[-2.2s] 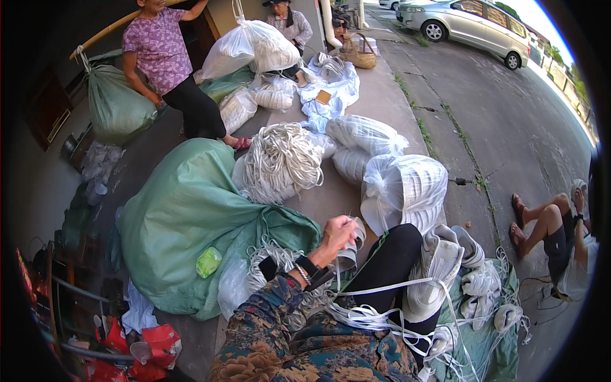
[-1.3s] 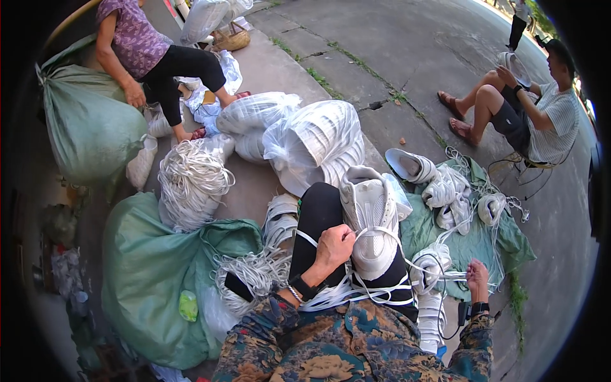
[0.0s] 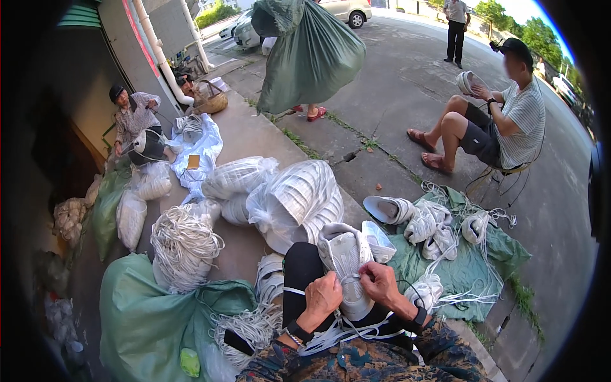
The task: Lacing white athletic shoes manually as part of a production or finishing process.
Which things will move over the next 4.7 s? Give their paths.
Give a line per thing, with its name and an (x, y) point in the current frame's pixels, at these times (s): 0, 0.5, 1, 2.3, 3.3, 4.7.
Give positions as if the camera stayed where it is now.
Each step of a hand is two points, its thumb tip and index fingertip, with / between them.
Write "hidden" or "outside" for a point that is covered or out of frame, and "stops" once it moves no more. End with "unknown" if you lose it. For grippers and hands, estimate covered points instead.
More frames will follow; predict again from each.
flat white shoelace: (350, 277) (350, 275) (347, 275) (334, 281) (336, 278) (356, 287)
left hand: (337, 280)/(333, 282) (335, 278)/(331, 280) (335, 278)/(330, 281) (338, 277)/(335, 279) (334, 281)/(329, 277) (378, 298)/(378, 301)
right hand: (363, 275)/(363, 272) (362, 271)/(361, 267) (359, 273)/(357, 267) (340, 280)/(337, 272) (339, 277)/(337, 270) (363, 272)/(361, 263)

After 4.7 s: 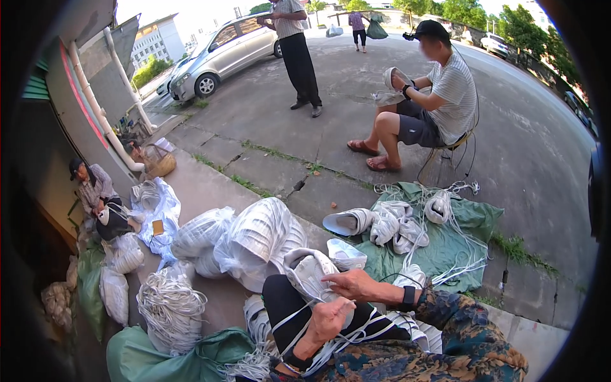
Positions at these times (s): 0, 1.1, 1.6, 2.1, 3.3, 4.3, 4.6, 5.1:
flat white shoelace: (327, 302) (320, 290) (321, 289) (319, 286) (318, 290) (304, 316) (300, 293) (302, 297)
left hand: (350, 305)/(352, 307) (321, 289)/(326, 281) (319, 289)/(323, 286) (321, 285)/(326, 289) (326, 287)/(327, 284) (287, 300)/(291, 301) (273, 283)/(296, 281) (288, 283)/(309, 277)
right hand: (332, 286)/(328, 280) (336, 291)/(329, 287) (337, 292)/(327, 288) (337, 289)/(326, 287) (332, 287)/(328, 286) (302, 303)/(300, 304) (310, 289)/(305, 289) (303, 297)/(301, 291)

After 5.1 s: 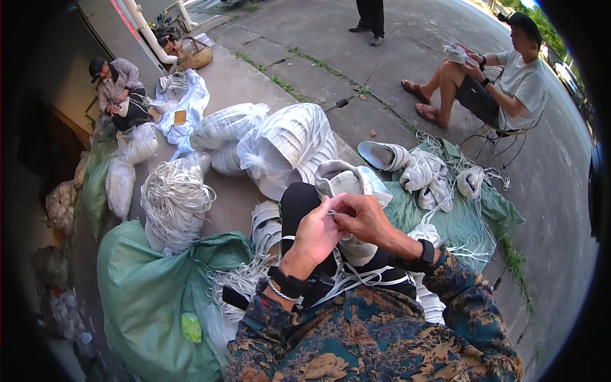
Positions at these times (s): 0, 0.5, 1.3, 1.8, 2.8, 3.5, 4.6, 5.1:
flat white shoelace: (334, 216) (339, 202) (343, 214) (355, 207) (362, 144) (319, 177) (347, 218) (349, 219)
left hand: (325, 195)/(348, 195) (343, 207)/(338, 201) (328, 205)/(326, 197) (348, 264)/(348, 255) (370, 189)/(357, 154) (291, 167)/(294, 162) (343, 236)/(337, 229) (347, 235)/(341, 232)
right hand: (337, 216)/(336, 208) (335, 182)/(336, 185) (352, 190)/(354, 199) (357, 166)/(354, 174) outside (346, 181)/(352, 197) (367, 216)/(369, 212) (367, 213)/(369, 210)

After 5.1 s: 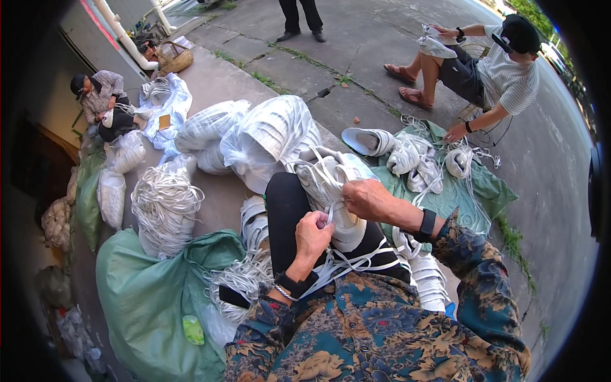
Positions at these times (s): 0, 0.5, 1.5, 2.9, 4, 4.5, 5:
flat white shoelace: (332, 207) (335, 186) (312, 157) (330, 201) (348, 205) (343, 207) (338, 205)
left hand: (332, 224)/(326, 221) (339, 223)/(338, 212) (317, 192)/(315, 190) (174, 267)/(174, 268) (318, 208)/(321, 212) (315, 206)/(315, 209) (320, 207)/(315, 204)
right hand: (350, 200)/(352, 196) (344, 185)/(354, 186) (280, 76)/(284, 100) (465, 113)/(463, 113) (510, 262)/(507, 261) (466, 228)/(464, 229) (354, 195)/(353, 203)

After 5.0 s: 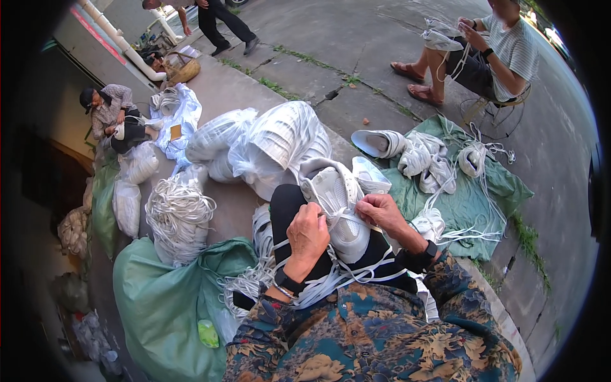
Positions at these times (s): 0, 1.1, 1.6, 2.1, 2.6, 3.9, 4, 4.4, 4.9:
flat white shoelace: (342, 215) (322, 226) (326, 233) (345, 213) (347, 221) (347, 208) (346, 209) (345, 207) (308, 220)
left hand: (324, 217)/(318, 215) (314, 220)/(315, 212) (314, 224)/(315, 217) (351, 219)/(345, 219) (384, 245)/(380, 246) (341, 202)/(346, 207) (342, 202)/(346, 206) (345, 205)/(348, 202) (252, 234)/(251, 237)
right hand: (358, 204)/(358, 212) (320, 216)/(320, 206) (327, 212)/(327, 207) (360, 214)/(359, 209) (344, 197)/(345, 189) (360, 202)/(350, 194) (359, 203)/(350, 195) (352, 202)/(348, 195) (330, 198)/(325, 194)

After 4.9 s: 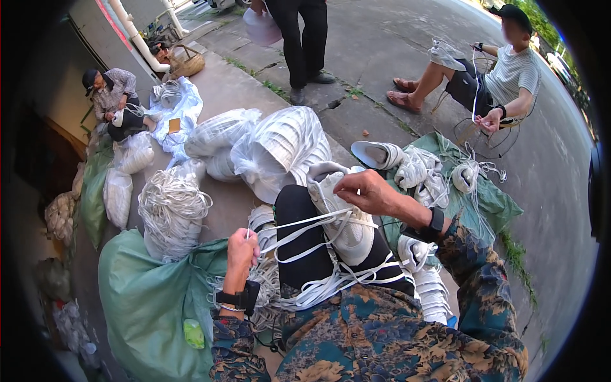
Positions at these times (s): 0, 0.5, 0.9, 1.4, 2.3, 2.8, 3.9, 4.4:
flat white shoelace: (315, 222) (336, 208) (329, 211) (312, 226) (340, 215) (331, 215) (356, 203) (358, 204)
left hand: (255, 232)/(254, 235) (255, 223)/(259, 222) (239, 215)/(244, 216) (197, 256)/(201, 258) (347, 236)/(342, 234) (314, 221)/(308, 221) (335, 216)/(329, 222) (338, 215)/(336, 211)
right hand: (341, 200)/(336, 197) (410, 123)/(406, 131) (367, 181)/(363, 188) (354, 205)/(359, 201) (350, 201)/(355, 197) (355, 203)/(359, 198) (415, 169)/(420, 170) (428, 162)/(428, 165)

